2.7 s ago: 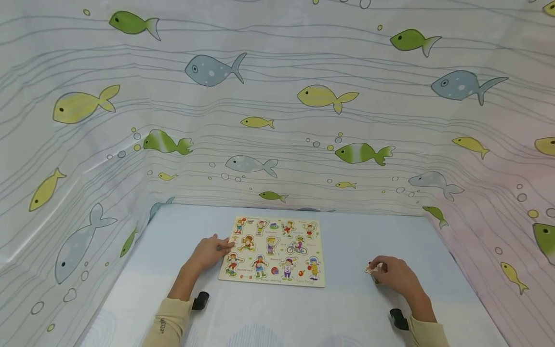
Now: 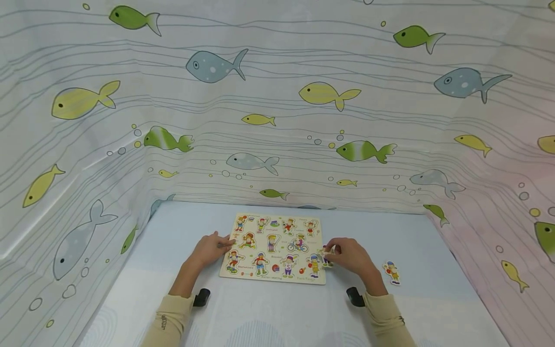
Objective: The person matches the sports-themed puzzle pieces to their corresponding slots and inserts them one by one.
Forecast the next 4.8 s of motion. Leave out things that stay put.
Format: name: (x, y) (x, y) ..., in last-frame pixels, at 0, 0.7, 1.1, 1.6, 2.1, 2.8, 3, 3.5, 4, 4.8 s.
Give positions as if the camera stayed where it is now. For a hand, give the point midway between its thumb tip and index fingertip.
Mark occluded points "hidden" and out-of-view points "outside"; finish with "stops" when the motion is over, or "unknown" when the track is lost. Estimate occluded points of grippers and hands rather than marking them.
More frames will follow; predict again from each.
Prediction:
puzzle piece of child in purple pants: (326, 256) (307, 259) (297, 261) (289, 265) stops
right hand: (321, 256) (301, 259) (292, 261) (284, 266) (282, 267) (288, 265) (295, 263) (312, 260) (331, 259) (359, 258)

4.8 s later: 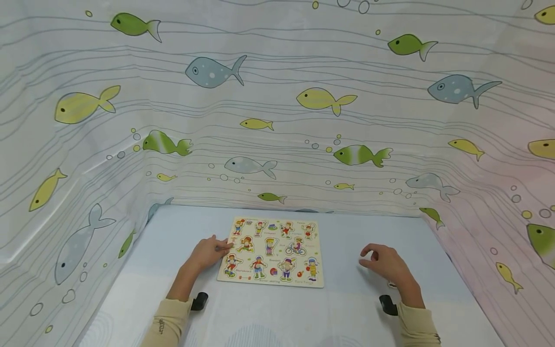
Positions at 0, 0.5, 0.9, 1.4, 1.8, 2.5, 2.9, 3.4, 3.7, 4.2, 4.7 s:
puzzle piece of blue-capped child with red ball: (389, 275) (389, 275) (389, 275) (390, 275) (389, 275) (385, 272) (379, 268) (368, 262) (358, 260) (344, 257) (333, 259)
right hand: (357, 261) (373, 265) (382, 269) (387, 273) (388, 275) (384, 272) (375, 268) (364, 262) (356, 260) (342, 258) (329, 259)

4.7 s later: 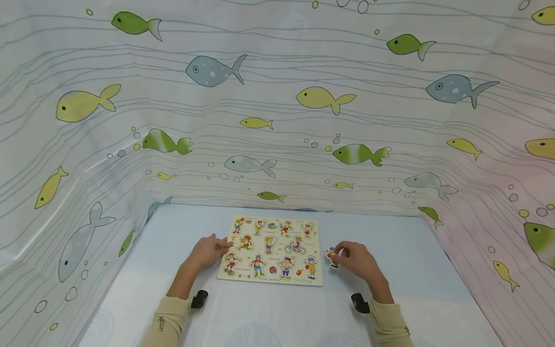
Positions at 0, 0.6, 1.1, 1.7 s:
puzzle piece of blue-capped child with red ball: (332, 257) (319, 262) (311, 268) (311, 268)
right hand: (328, 258) (315, 262) (308, 267) (307, 268)

